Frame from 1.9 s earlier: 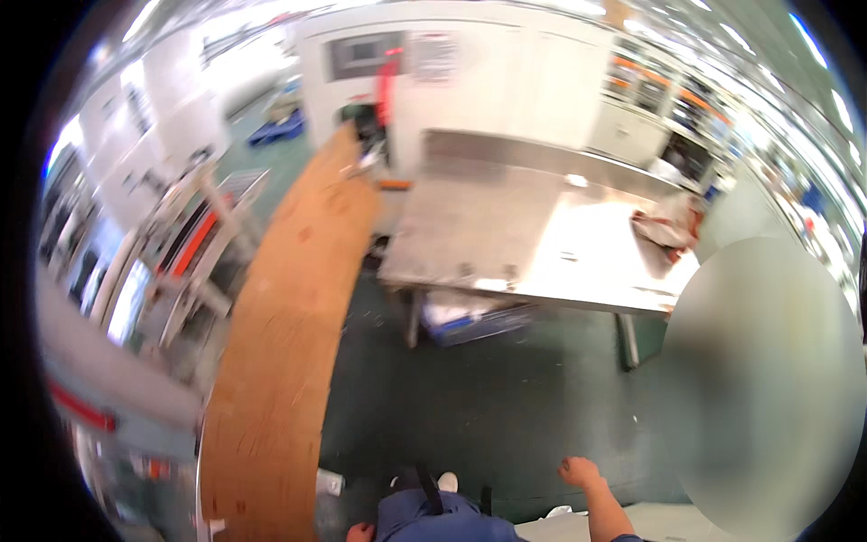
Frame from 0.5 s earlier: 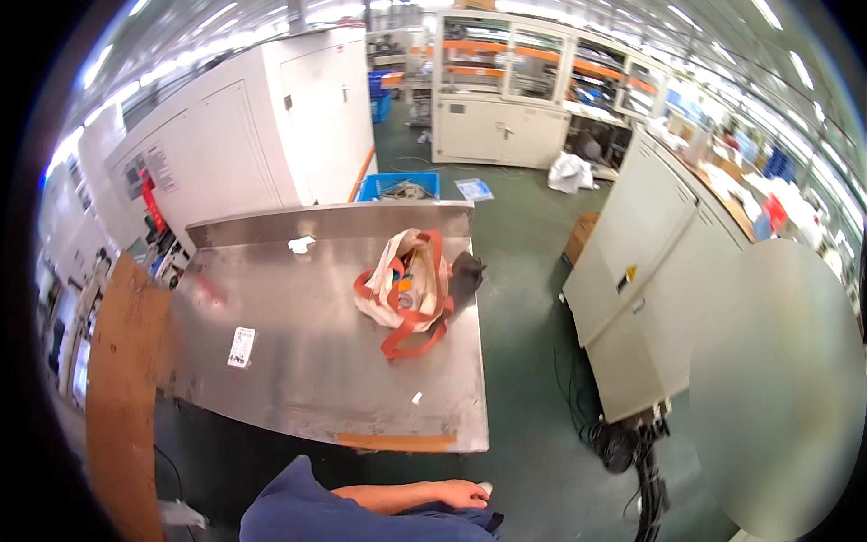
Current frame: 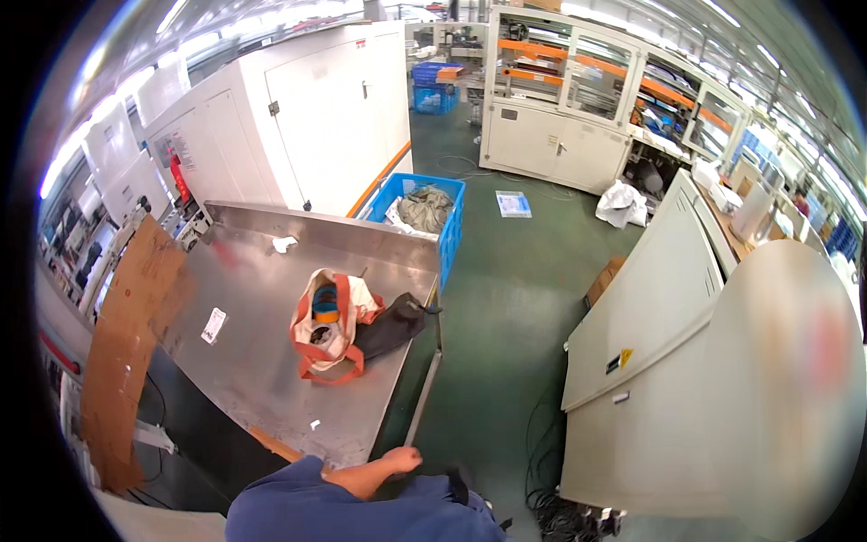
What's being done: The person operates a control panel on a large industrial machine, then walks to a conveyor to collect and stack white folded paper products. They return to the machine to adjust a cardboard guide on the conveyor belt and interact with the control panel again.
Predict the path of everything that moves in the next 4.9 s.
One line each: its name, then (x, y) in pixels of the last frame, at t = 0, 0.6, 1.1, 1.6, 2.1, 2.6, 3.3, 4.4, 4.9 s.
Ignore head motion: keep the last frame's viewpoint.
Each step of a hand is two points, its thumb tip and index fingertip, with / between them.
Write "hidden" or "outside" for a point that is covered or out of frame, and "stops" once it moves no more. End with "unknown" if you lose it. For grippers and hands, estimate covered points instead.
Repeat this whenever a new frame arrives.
left hand: (422, 462)/(418, 462) (487, 307)/(481, 312) (483, 271)/(479, 278) (468, 208)/(465, 212) (436, 148)/(435, 154) (406, 145)/(404, 149) (384, 122)/(383, 125) (389, 116)/(388, 117) (412, 89)/(412, 91)
right hand: outside (581, 383)/(580, 392) (571, 216)/(573, 225) (550, 195)/(552, 200) (495, 140)/(497, 141) (432, 105)/(432, 109) (410, 91)/(410, 94) (430, 96)/(432, 100) (455, 101)/(456, 103)

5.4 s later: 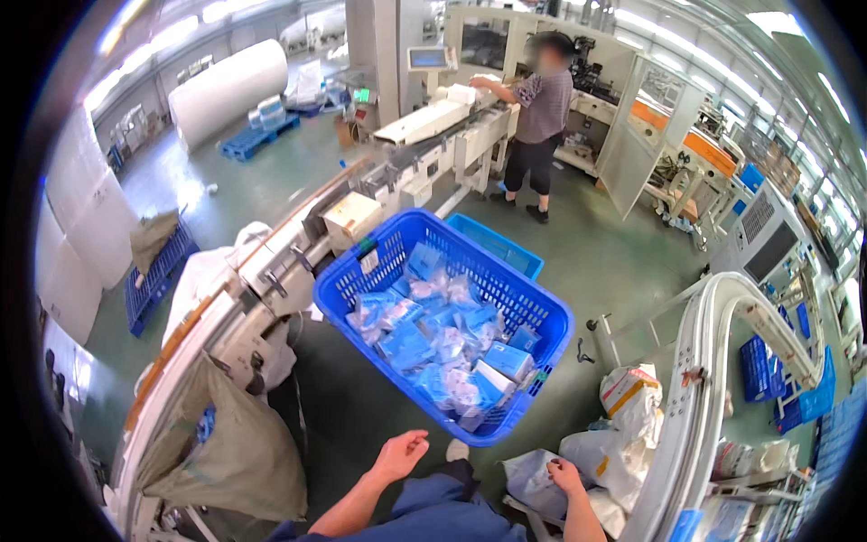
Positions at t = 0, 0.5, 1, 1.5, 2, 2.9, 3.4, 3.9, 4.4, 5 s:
left hand: (427, 447)/(425, 435) (504, 356)/(497, 349) (570, 292)/(562, 292) (546, 254)/(538, 259) (549, 226)/(545, 233) (479, 218)/(479, 224) (478, 225)/(481, 232) (457, 199)/(455, 205) (475, 207)/(474, 212) (507, 206)/(510, 212)
right hand: (550, 461)/(552, 459) (593, 401)/(591, 403) (617, 294)/(614, 296) (636, 281)/(636, 286) (616, 215)/(616, 219) (555, 174)/(555, 179) (551, 177)/(553, 183) (553, 183)/(555, 189) (545, 174)/(546, 178) (535, 167)/(537, 167)

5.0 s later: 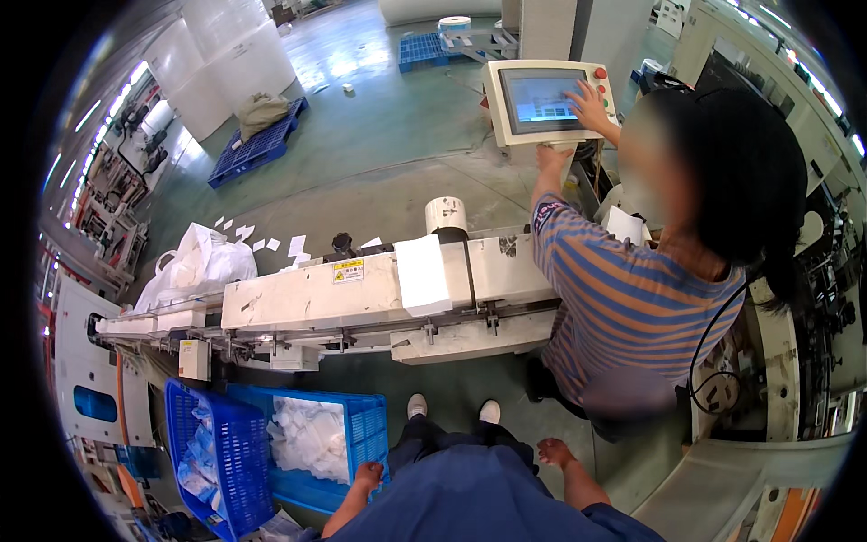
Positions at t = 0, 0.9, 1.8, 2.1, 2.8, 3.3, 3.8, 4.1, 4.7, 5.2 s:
left hand: (380, 465)/(381, 469) (384, 455)/(384, 457) (394, 511)/(395, 512) outside outside outside outside (173, 510)/(177, 509) (134, 426)/(136, 425) (125, 393)/(127, 392)
right hand: (538, 445)/(540, 448) (540, 441)/(539, 445) (531, 445)/(531, 443) (507, 449)/(505, 442) (282, 523)/(282, 519) (196, 520)/(193, 517) (179, 496)/(176, 491) (153, 457)/(152, 453) (137, 416)/(138, 410) (125, 363)/(128, 360)

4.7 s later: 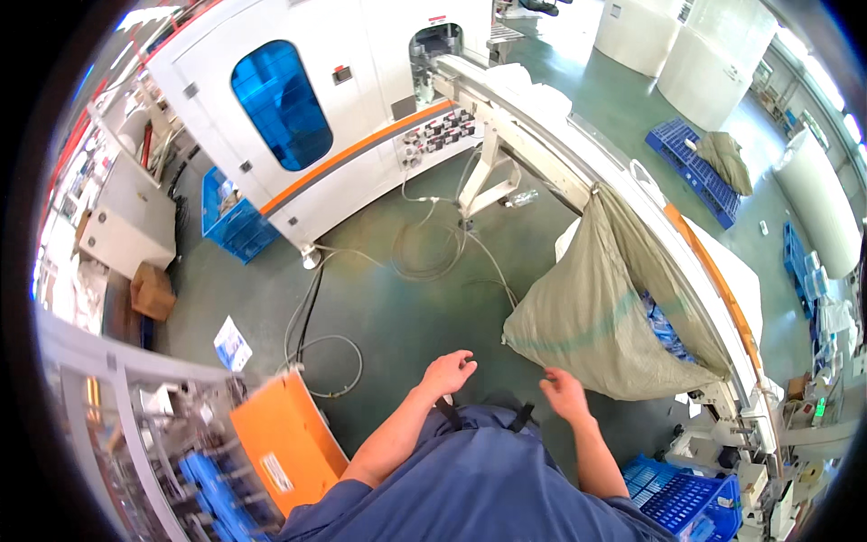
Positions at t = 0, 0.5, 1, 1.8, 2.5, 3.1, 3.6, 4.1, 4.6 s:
left hand: (474, 366)/(468, 356) (450, 228)/(447, 226) (467, 92)/(467, 93) (496, 79)/(488, 81) (495, 83)/(489, 82) (496, 86)/(491, 83) (496, 84)/(494, 80) (497, 89)/(507, 85) (504, 101)/(510, 103)
right hand: (544, 386)/(549, 372) (584, 247)/(586, 247) (573, 156)/(576, 157) (556, 112)/(560, 122) (544, 105)/(544, 107) (547, 97)/(548, 111) (551, 92)/(551, 113) (550, 96)/(550, 113) (548, 100)/(549, 112)

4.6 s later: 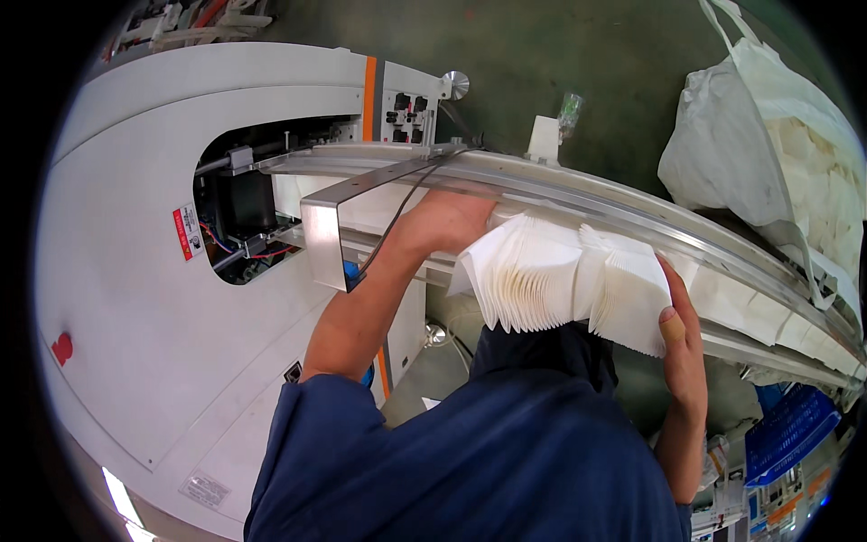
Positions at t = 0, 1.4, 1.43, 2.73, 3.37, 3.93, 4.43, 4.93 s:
stack of white folded paper towels: (562, 278) (566, 273) (565, 273) (543, 261) (547, 272) (571, 364) (569, 435) outside
left hand: (510, 231)/(510, 185) (509, 233)/(493, 202) (507, 231)/(492, 203) (500, 247)/(498, 201) (509, 297)/(496, 209) (510, 448)/(514, 340) (503, 487)/(520, 436) outside
right hand: (665, 312)/(659, 259) (653, 302)/(652, 256) (653, 302)/(652, 256) (598, 223)/(569, 232) (595, 256)/(581, 222) (614, 434)/(647, 308) (575, 506)/(647, 421) outside

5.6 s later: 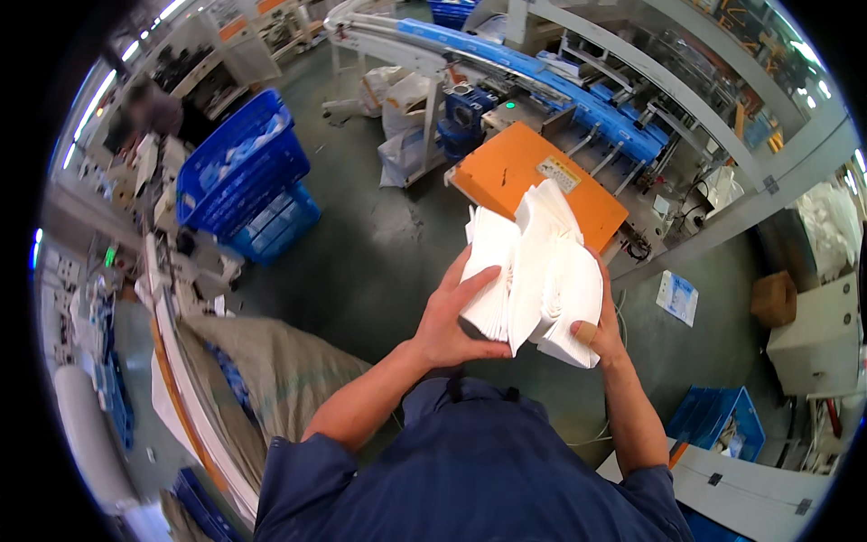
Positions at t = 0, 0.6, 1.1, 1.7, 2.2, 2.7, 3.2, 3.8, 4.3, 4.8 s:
stack of white folded paper towels: (534, 275) (543, 175) (539, 177) (547, 177) (543, 173) (544, 173) (544, 172) (549, 182) (550, 186) (548, 171)
left hand: (507, 353)/(496, 273) (494, 213)/(521, 159) (499, 179)/(513, 154) (507, 169)/(510, 148) (507, 169)/(511, 146) (502, 170)/(510, 145) (503, 172)/(510, 144) (504, 170)/(510, 143) stops
right hand: (574, 328)/(588, 247) (554, 213)/(589, 187) (559, 215)/(587, 192) (564, 214)/(604, 195) (553, 210)/(601, 192) (565, 223)/(601, 195) (573, 229)/(605, 201) (628, 257)/(643, 245) (631, 249)/(642, 239) (651, 248)/(665, 245)

